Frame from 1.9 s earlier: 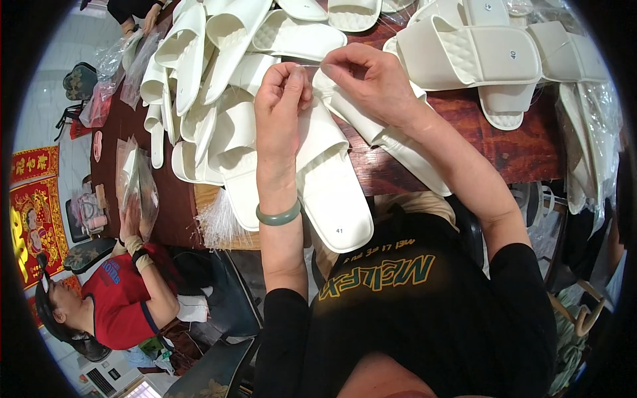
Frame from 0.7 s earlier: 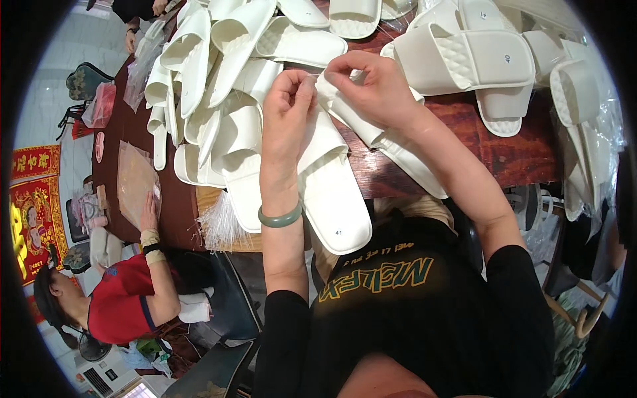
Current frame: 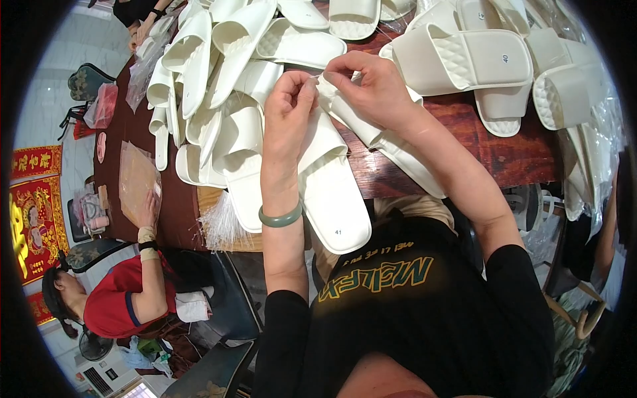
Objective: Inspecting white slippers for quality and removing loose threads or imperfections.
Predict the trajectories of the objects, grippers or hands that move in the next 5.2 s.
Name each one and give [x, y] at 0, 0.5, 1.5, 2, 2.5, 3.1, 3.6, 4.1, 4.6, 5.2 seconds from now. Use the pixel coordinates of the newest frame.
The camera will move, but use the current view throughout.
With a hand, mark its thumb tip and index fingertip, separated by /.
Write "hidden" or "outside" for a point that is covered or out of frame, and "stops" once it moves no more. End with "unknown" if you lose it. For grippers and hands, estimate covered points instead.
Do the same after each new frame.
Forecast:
white slipper, size 41: [328, 177] [328, 177] [326, 145] [141, 130] [129, 144] [171, 180] stops
white slipper: [383, 137] [383, 137] [390, 129] [226, 118] [161, 137] [173, 157] stops
white slipper, size 40: [462, 60] [462, 60] [462, 60] [462, 60] [462, 60] [462, 60] [462, 60] [462, 60] [326, 119] [339, 146]
white slipper, size 41: hidden hidden hidden hidden hidden hidden hidden [380, 12] [424, 96] [393, 125]
left hand: [313, 81]/[316, 81] [194, 91]/[201, 75] [371, 128]/[352, 139] [169, 125]/[174, 138] [143, 144]/[149, 141] [152, 179]/[159, 175] [221, 262]/[219, 244] [282, 250]/[279, 235] [366, 187]/[290, 152] [309, 146]/[289, 115]
right hand: [331, 77]/[329, 74] [338, 59]/[336, 49] [375, 29]/[365, 27] [354, 53]/[348, 54] [332, 98]/[330, 95] [422, 48]/[394, 28] [415, 29]/[405, 28] outside [384, 113]/[358, 87] [452, 174]/[449, 159]

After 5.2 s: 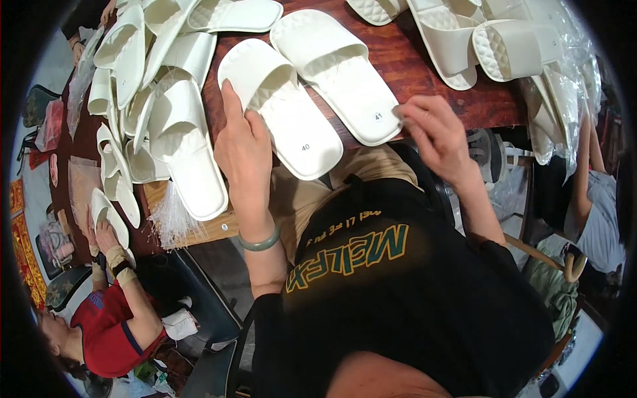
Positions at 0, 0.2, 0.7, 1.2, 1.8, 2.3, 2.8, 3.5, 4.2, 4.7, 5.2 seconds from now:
white slipper, size 41: [336, 76] [335, 73] [335, 74] [334, 63] stops
left hand: [248, 113]/[225, 83] [251, 107]/[227, 79] [253, 158]/[296, 120] [282, 152]/[274, 109] [294, 132]/[287, 97] [312, 124]/[297, 97] [369, 155]/[388, 156] [281, 148]/[299, 128] [270, 123]/[288, 109] [275, 18]/[252, 33] [262, 26]/[255, 32]
right hand: [409, 120]/[404, 103] [391, 137]/[382, 114] [383, 129]/[372, 109] [328, 161]/[316, 151] [323, 149]/[320, 135] [335, 147]/[331, 138] [373, 68]/[372, 63] [360, 182]/[355, 164] [352, 105]/[356, 103] [343, 103]/[346, 102] [352, 107]/[349, 101]

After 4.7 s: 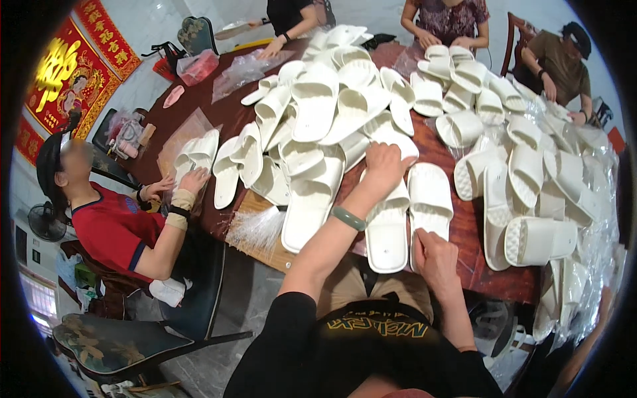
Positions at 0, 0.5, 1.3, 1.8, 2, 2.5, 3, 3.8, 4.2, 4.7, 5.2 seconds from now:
left hand: [411, 160]/[392, 160] [399, 158]/[392, 158] [401, 164]/[392, 162] [408, 152]/[409, 151] [418, 159]/[419, 159] [425, 166]/[424, 168] [427, 174]/[427, 176] [408, 141]/[409, 140] [412, 158]/[413, 161] [400, 135]/[400, 134] [412, 155]/[413, 156]
right hand: [419, 239]/[421, 240] [423, 245]/[423, 240] [430, 253]/[428, 240] [407, 276]/[412, 261] [405, 274]/[406, 253] [427, 229]/[427, 220] [427, 224]/[427, 218] [428, 221]/[427, 208] [422, 219]/[423, 215] [428, 222]/[427, 213] [429, 216]/[426, 207]

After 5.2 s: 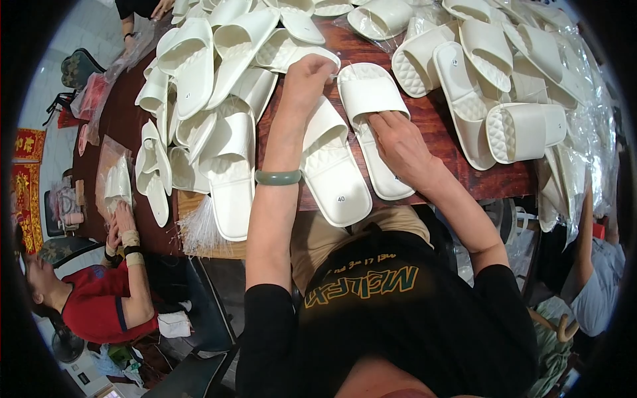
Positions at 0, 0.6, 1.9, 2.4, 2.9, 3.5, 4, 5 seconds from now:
left hand: [331, 66]/[334, 67] [349, 70]/[354, 68] [321, 57]/[325, 52] [322, 58]/[327, 55] [321, 60]/[327, 57] [328, 66]/[329, 60] [332, 69]/[334, 64] [341, 65]/[338, 65]
right hand: [380, 131]/[373, 122] [379, 132]/[371, 122] [343, 63]/[341, 56] [341, 64]/[339, 60] [339, 67]/[337, 64] [341, 67]/[339, 64] [341, 67]/[342, 60] [353, 69]/[354, 59]

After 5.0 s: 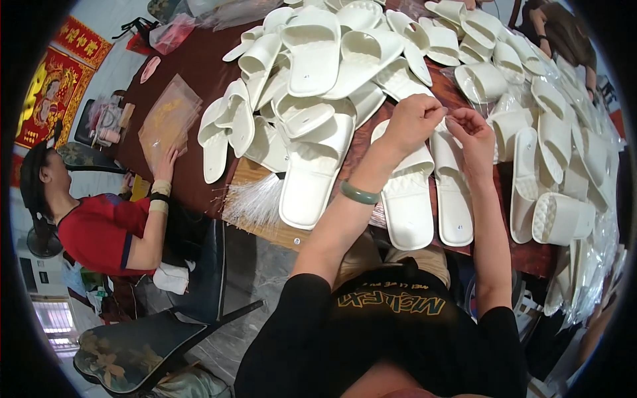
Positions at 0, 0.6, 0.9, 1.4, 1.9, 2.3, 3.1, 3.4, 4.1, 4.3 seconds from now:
white slipper, size 40: [404, 187] [404, 187] [404, 187] [404, 187] [404, 187] [409, 168] [315, 191] [228, 186] [238, 143] [231, 151]
white slipper, size 41: [451, 184] [451, 184] [451, 184] [451, 184] [451, 184] [452, 179] [386, 217] [259, 174] [263, 124] [257, 131]
left hand: [443, 113]/[440, 111] [444, 116]/[441, 117] [437, 105]/[436, 108] [303, 106]/[304, 90] [420, 221]/[401, 213] [444, 167]/[425, 167] [351, 212]/[344, 211] [235, 166]/[241, 184] [249, 126]/[244, 137] [232, 145]/[235, 150]
right hand: [451, 119]/[454, 112] [451, 119]/[456, 113] [452, 118]/[457, 112] [454, 110]/[451, 108] [463, 109]/[449, 104] [499, 107]/[471, 109] [532, 118]/[510, 109] [504, 113]/[478, 112] [485, 112]/[461, 118] [483, 112]/[460, 118]

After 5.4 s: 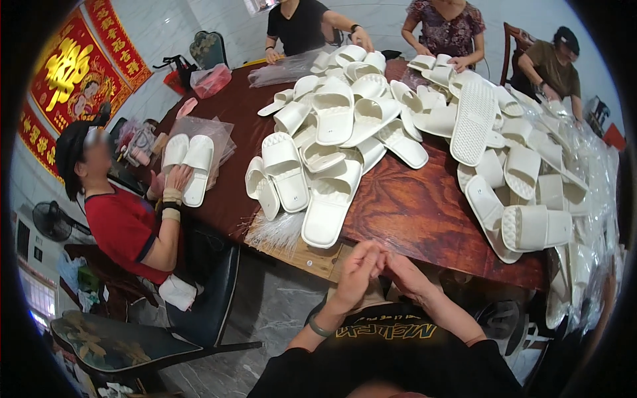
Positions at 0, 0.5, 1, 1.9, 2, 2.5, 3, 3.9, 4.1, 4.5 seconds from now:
white slipper: [473, 120] [473, 120] [473, 120] [434, 172] [434, 183] [436, 178] [437, 203] [445, 199] stops
white slipper, size 40: [438, 119] [438, 119] [438, 119] [438, 119] [449, 124] [445, 111] [453, 132] [419, 201] [445, 215] [435, 247]
left hand: [376, 251]/[385, 253] [277, 263]/[286, 265] [294, 272]/[302, 274] [357, 264]/[364, 268] [369, 258]/[373, 260] [440, 182]/[407, 175] [421, 195]/[408, 193] [395, 193]/[393, 189] [419, 199]/[426, 181] [410, 258]/[404, 242]
right hand: [384, 257]/[371, 244] [443, 302]/[438, 305] [488, 215]/[490, 200] [452, 158]/[453, 153] [462, 138]/[466, 132] [448, 119]/[464, 121] [445, 150]/[462, 156] [429, 242]/[439, 224] [419, 255]/[421, 233] [415, 282]/[412, 268]

